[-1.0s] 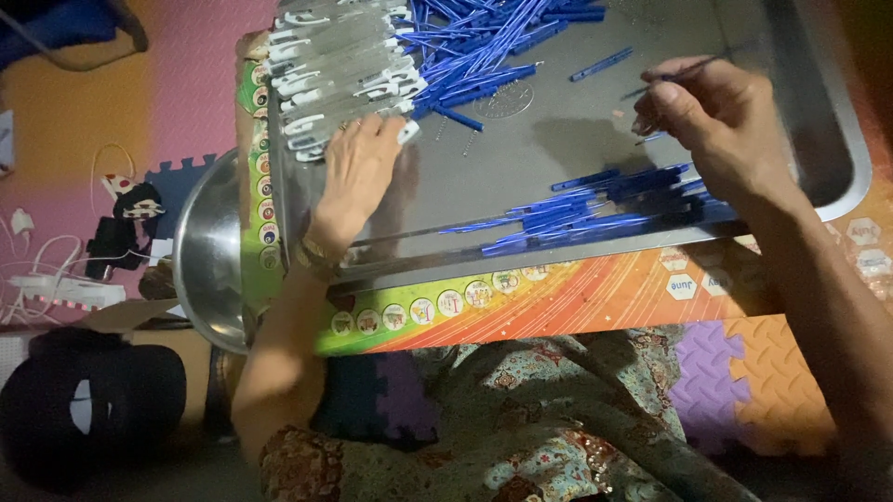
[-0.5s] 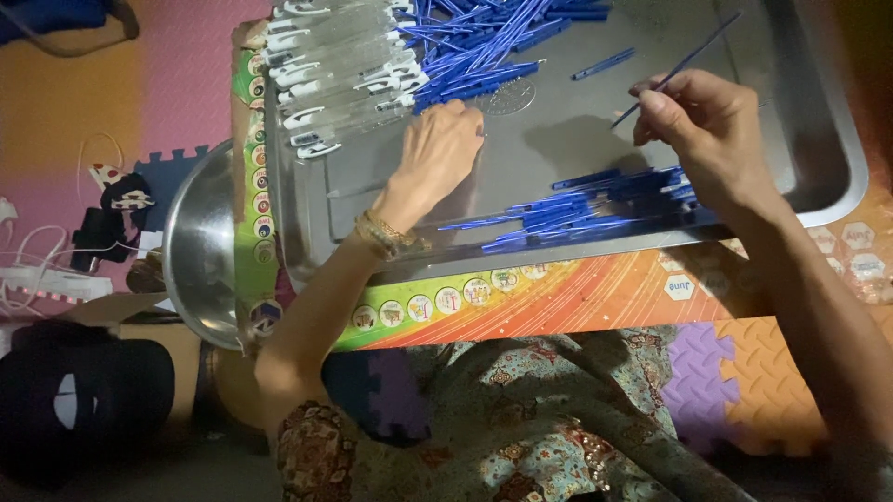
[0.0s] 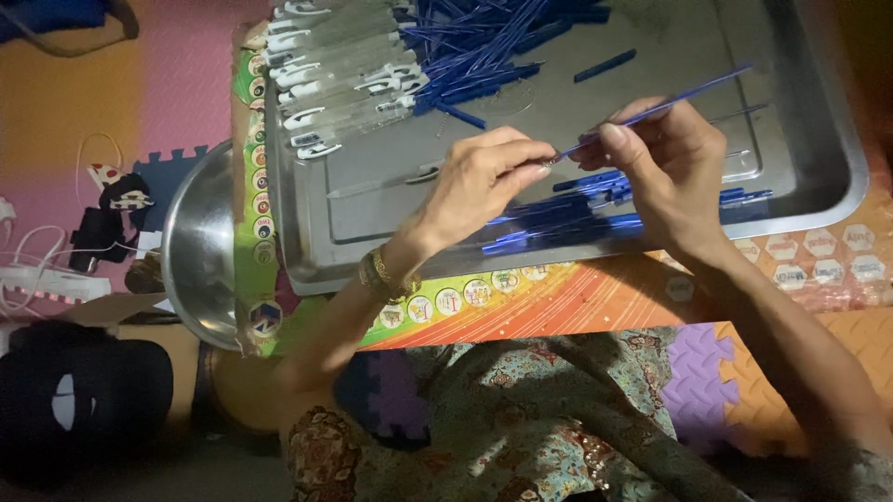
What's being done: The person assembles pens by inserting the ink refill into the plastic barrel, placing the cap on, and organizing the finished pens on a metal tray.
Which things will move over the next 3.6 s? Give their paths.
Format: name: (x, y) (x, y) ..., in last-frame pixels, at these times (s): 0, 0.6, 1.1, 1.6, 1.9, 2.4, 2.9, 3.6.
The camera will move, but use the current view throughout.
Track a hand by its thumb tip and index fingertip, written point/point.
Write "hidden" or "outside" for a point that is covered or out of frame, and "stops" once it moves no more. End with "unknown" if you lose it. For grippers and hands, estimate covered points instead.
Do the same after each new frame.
clear pen barrel with white clip: (393, 181) (393, 181) (393, 181) (468, 179) (488, 178) (522, 169) (523, 144) (499, 149)
thin blue ink refill: (653, 110) (626, 134) (621, 131) (631, 133) (660, 125) (597, 101) hidden hidden
short blue pen cap piece: (604, 66) (604, 66) (604, 66) (604, 66) (604, 66) (604, 66) (604, 66) (601, 91)
left hand: (544, 171)/(552, 150) (542, 169)/(557, 151) (428, 184)/(425, 157) (475, 189)/(484, 164) (497, 188)/(507, 161) (518, 182)/(526, 142) (520, 149)/(515, 92) (517, 155)/(524, 114)
right hand: (605, 131)/(609, 124) (573, 148)/(572, 146) (572, 147)/(568, 149) (571, 146)/(572, 140) (600, 144)/(608, 129) (552, 142)/(547, 140) (632, 45)/(640, 31) (580, 138)/(591, 120)

